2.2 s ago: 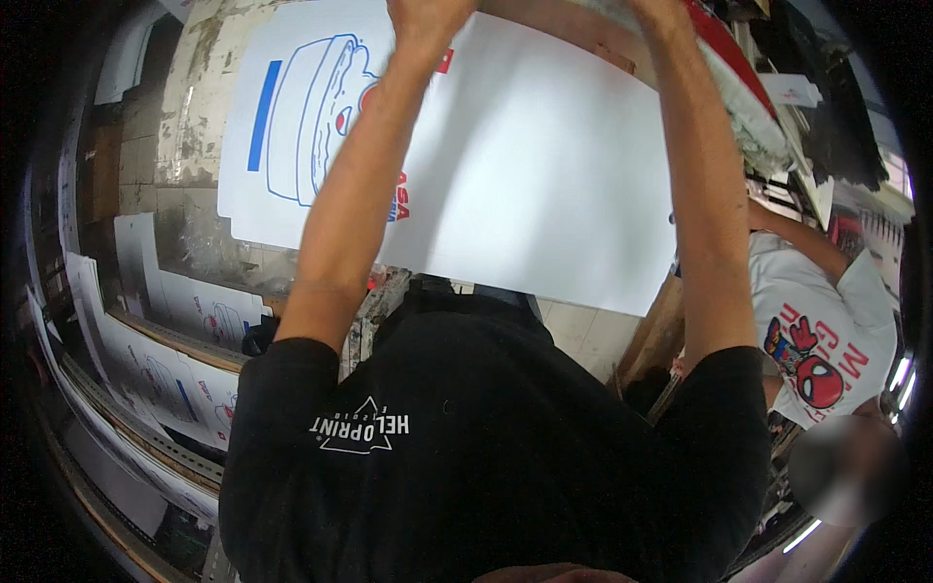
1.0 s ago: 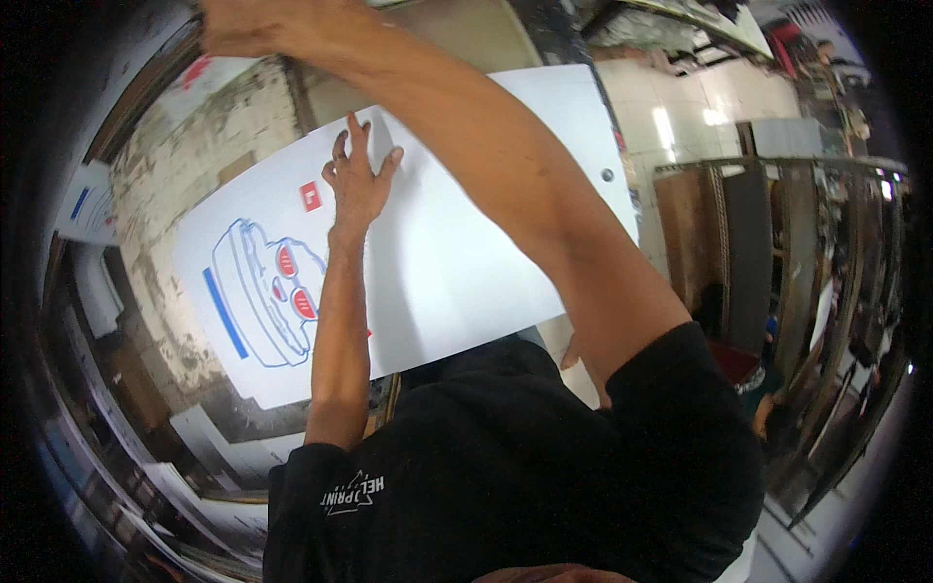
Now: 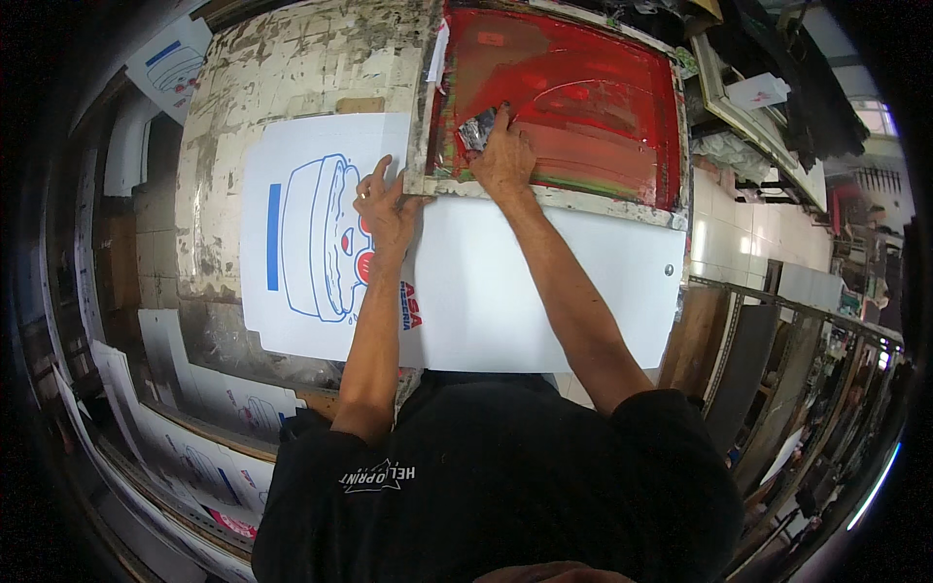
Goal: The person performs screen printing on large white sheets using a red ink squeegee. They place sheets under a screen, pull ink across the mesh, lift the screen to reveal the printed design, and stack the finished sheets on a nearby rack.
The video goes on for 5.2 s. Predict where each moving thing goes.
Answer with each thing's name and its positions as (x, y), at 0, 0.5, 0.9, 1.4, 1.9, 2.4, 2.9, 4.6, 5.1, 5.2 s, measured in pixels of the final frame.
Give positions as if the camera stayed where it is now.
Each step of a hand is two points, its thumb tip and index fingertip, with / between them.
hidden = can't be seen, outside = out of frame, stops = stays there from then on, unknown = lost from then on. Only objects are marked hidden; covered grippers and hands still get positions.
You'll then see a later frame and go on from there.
large white printed sheet: (452, 255) (456, 258) (456, 260) (461, 258) (464, 258) (462, 258) (462, 257) (488, 256) stops
red-inked printing screen frame: (554, 109) (558, 113) (556, 117) (555, 115) (557, 111) (565, 111) (558, 112) (560, 99) (608, 49) (606, 46)
small ink-stained squeegee: (483, 130) (595, 145) (673, 169) (675, 167) (671, 161) (462, 127) (634, 149) (599, 17) stops
left hand: (421, 201)/(409, 175) (419, 204)/(407, 176) (416, 204)/(406, 179) (414, 203)/(404, 176) (416, 203)/(407, 178) (413, 204)/(409, 178) (413, 205)/(406, 181) (389, 177)/(378, 158) (390, 39)/(380, 40) (379, 55)/(367, 46)
right hand: (476, 152)/(510, 106) (583, 155)/(624, 132) (657, 176)/(692, 161) (662, 176)/(695, 164) (651, 163)/(695, 154) (457, 151)/(491, 104) (622, 161)/(665, 141) (615, 10)/outside (693, 115)/(703, 72) (692, 112)/(700, 69)

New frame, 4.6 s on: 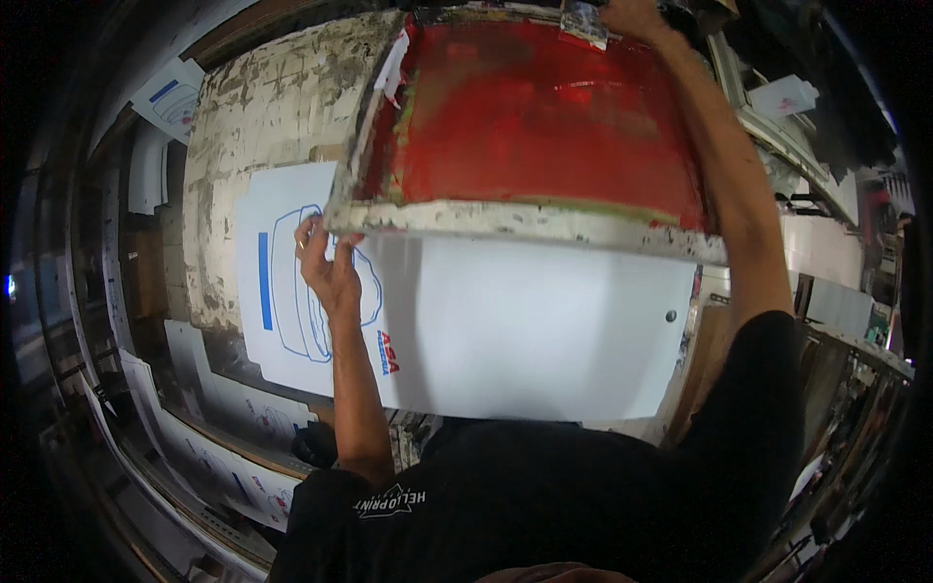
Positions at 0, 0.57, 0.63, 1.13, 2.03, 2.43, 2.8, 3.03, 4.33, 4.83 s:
large white printed sheet: (445, 313) (445, 313) (445, 313) (445, 313) (478, 323) (482, 329) (475, 360) (375, 413) (144, 492) (107, 465)
red-inked printing screen frame: (536, 128) (555, 54) (550, 50) (572, 34) (657, 76) (640, 45) outside outside (557, 132) (559, 127)
left hand: (352, 233)/(339, 214) (300, 111)/(305, 104) (290, 133)/(291, 115) (316, 383)/(309, 384) (382, 378)/(395, 362) (387, 375)/(405, 357) (358, 401)/(373, 368) (304, 440)/(310, 404) (145, 567)/(143, 544) (109, 522)/(118, 508)
right hand: (604, 9)/outside (691, 145)/(697, 86) (689, 141)/(694, 82) (696, 120)/(704, 65) (695, 98)/(707, 25) (700, 99)/(714, 27) (708, 81)/(713, 21) (694, 75)/(693, 15) (603, 244)/(613, 194) (609, 249)/(624, 191)

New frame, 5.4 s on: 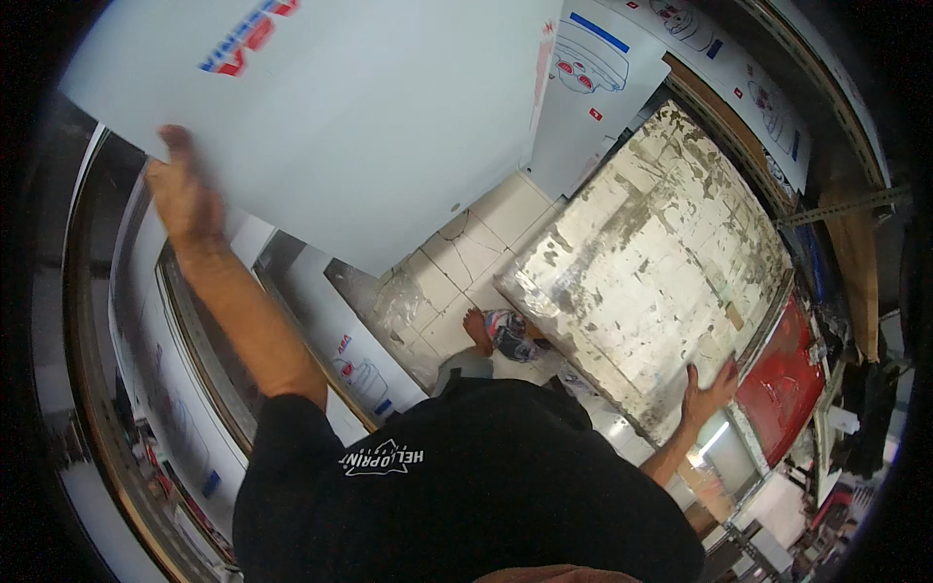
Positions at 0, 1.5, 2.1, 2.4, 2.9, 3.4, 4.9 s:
large white printed sheet: (328, 95) (521, 87) (556, 102) (562, 96) (546, 77) (548, 60) (548, 60)
left hand: (174, 123)/(205, 126) (442, 73)/(441, 73) (489, 75)/(488, 85) (503, 68)/(505, 78) (482, 52)/(482, 65) (480, 58)/(475, 59) outside
right hand: (696, 367)/(736, 353) (668, 111)/(662, 111) (650, 128)/(655, 133) (648, 120)/(655, 130) (609, 83)/(644, 99) (596, 100)/(633, 114) (461, 246)/(472, 269)

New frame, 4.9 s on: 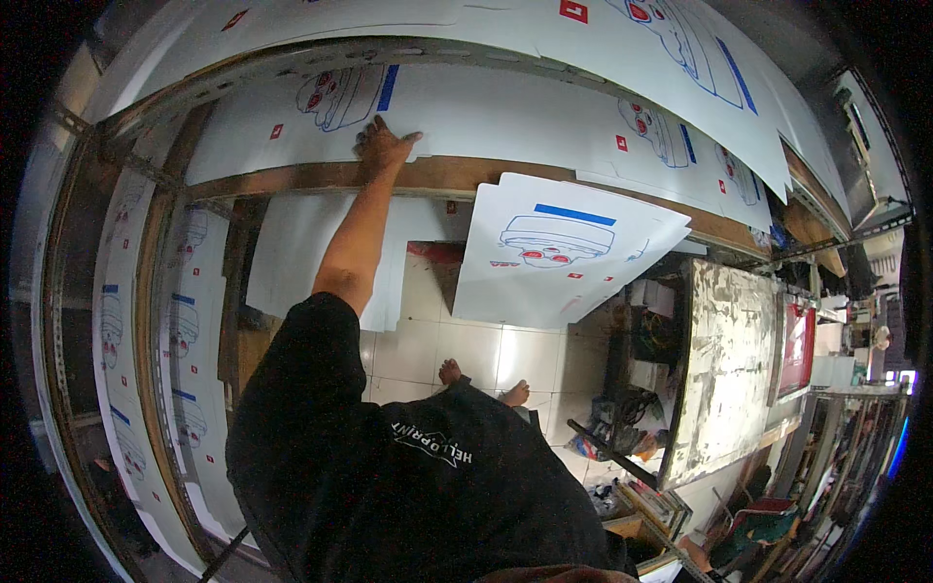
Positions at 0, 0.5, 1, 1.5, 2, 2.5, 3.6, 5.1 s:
large white printed sheet: (313, 114) (300, 115) (288, 134) (306, 120) (406, 183) (559, 276) (623, 416) (646, 373)
left hand: (414, 136)/(376, 125) (388, 131)/(385, 127) (356, 182)/(339, 183) (373, 158)/(372, 157) (410, 308)/(443, 304) (349, 282)/(371, 265) (684, 321)/(684, 323) (636, 475)/(652, 454)
right hand: (577, 459)/(587, 460) (572, 466)/(586, 464) (529, 279)/(529, 274) (495, 265)/(489, 265) (580, 225)/(566, 225) (669, 423)/(661, 406) (490, 504)/(499, 489) (565, 535)/(563, 533)

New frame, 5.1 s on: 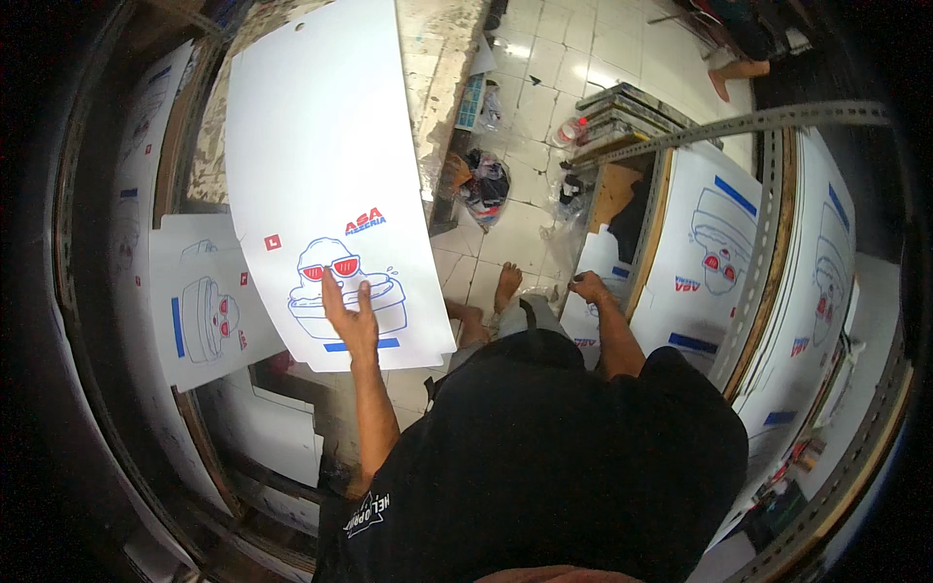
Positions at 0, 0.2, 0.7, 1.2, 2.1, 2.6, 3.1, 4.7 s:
large white printed sheet: (332, 189) (329, 181) (325, 134) (310, 68) stops
left hand: (362, 284)/(328, 268) (368, 253)/(330, 237) (378, 132)/(347, 122) (451, 0)/outside outside/(370, 9) (319, 18)/(321, 31) outside (431, 133)/(436, 150)
right hand: (569, 286)/(576, 279) (580, 250)/(585, 245) (586, 148)/(589, 151) (611, 93)/(612, 97) outside outside outside unknown

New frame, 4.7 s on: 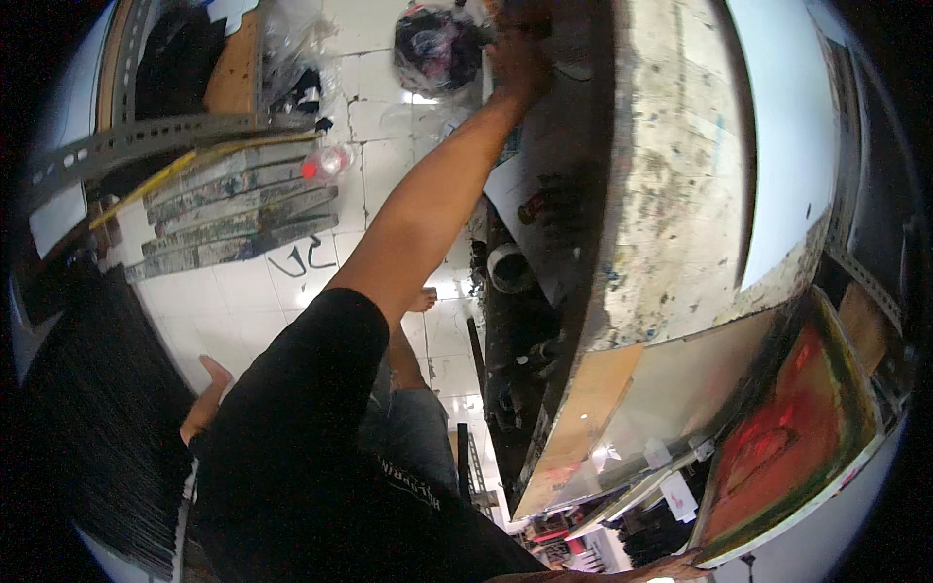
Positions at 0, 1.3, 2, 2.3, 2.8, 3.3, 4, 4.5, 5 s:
red-inked printing screen frame: hidden (784, 394) (786, 405) (780, 409) (743, 413) (725, 373) (727, 397) (725, 385) (717, 384)
small ink-stained squeegee: (761, 410) (761, 410) (761, 410) (761, 410) (761, 410) (761, 410) (761, 410) (753, 385) (733, 397)
small white test-print paper: (518, 204) (726, 441) (658, 368) (658, 353) (663, 380) (685, 458) stops
left hand: (544, 56)/(528, 30) (781, 530)/(798, 512) (662, 290)/(675, 274) (639, 244)/(648, 220) (656, 281)/(671, 254) (753, 331)/(782, 262) (722, 320)/(754, 279) (686, 312)/(730, 267) (683, 314)/(727, 275)

